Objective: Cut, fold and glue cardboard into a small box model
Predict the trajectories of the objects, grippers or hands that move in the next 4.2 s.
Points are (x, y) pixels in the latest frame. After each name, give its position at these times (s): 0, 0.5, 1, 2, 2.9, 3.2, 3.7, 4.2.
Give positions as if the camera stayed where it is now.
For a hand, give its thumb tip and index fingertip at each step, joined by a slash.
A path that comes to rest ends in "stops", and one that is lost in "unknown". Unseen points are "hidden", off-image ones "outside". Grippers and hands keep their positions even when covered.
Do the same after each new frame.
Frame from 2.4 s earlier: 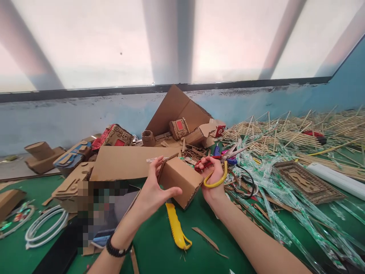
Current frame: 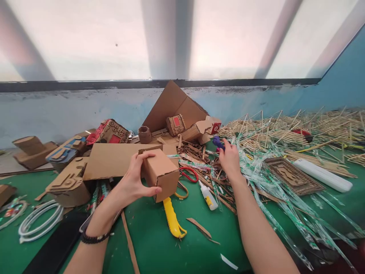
small brown cardboard box: (160, 174) (171, 177) (205, 200) (188, 203) stops
blue hot glue gun: (220, 144) (231, 137) (225, 137) (192, 138) (184, 142) (189, 135) (190, 132) (187, 135)
left hand: (161, 185)/(154, 156) (173, 192)/(166, 162) (206, 233)/(189, 179) (182, 174)/(182, 157) (198, 161)/(191, 154) (203, 153)/(182, 152) (194, 147)/(181, 153) (200, 155)/(180, 142)
right hand: (222, 149)/(224, 140) (229, 138)/(228, 136) (221, 140)/(220, 137) (191, 154)/(201, 150) (220, 173)/(214, 174) (221, 168)/(218, 170) (227, 164)/(223, 166) (234, 152)/(228, 151)

